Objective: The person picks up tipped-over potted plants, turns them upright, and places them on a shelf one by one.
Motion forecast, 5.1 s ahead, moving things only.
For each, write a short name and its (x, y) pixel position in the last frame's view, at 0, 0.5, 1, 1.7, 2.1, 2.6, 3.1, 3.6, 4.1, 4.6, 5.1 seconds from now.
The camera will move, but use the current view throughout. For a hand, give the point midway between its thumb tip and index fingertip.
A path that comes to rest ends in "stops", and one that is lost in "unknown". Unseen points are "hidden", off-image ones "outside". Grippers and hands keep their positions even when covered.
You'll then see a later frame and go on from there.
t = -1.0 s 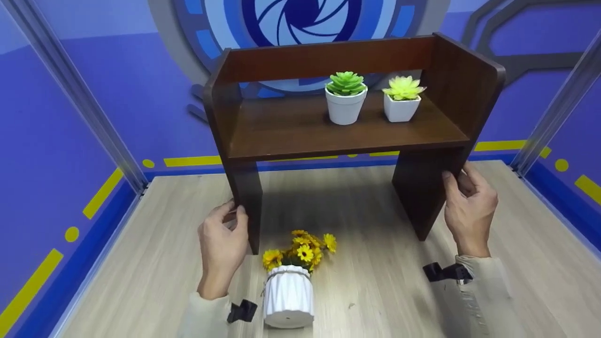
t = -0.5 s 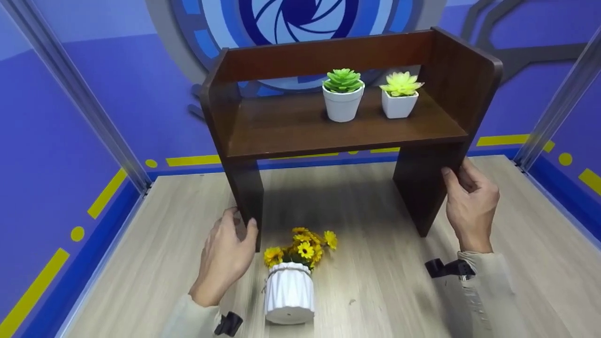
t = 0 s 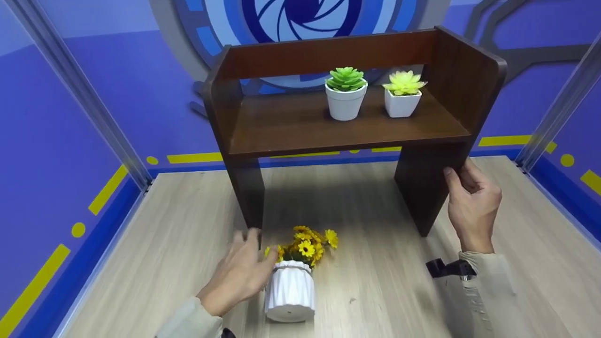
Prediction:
yellow flowers in white ribbed pot: (293, 273) (293, 273) (295, 272) (298, 276) (298, 274) (299, 267) (300, 259) (299, 249) (297, 236) (296, 225) (294, 211)
left hand: (270, 239) (292, 258) (298, 269) (303, 281) (303, 282) (307, 282) (309, 280) (306, 270) (306, 259) (303, 249) (302, 235)

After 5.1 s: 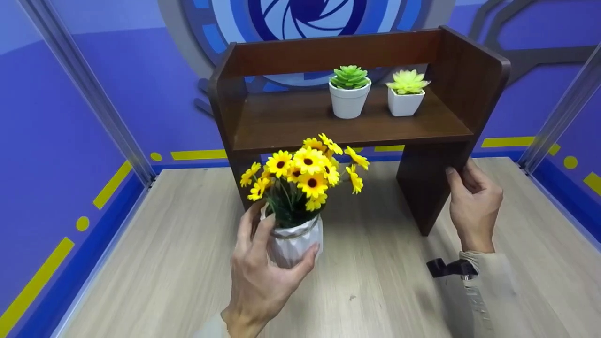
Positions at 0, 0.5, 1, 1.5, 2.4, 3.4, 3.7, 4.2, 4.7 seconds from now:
yellow flowers in white ribbed pot: (297, 207) (296, 190) (294, 169) (293, 144) (292, 92) (289, 66) stops
left hand: (305, 231) (305, 217) (304, 198) (302, 174) (300, 125) (298, 92) (300, 86) (298, 82) (301, 86)

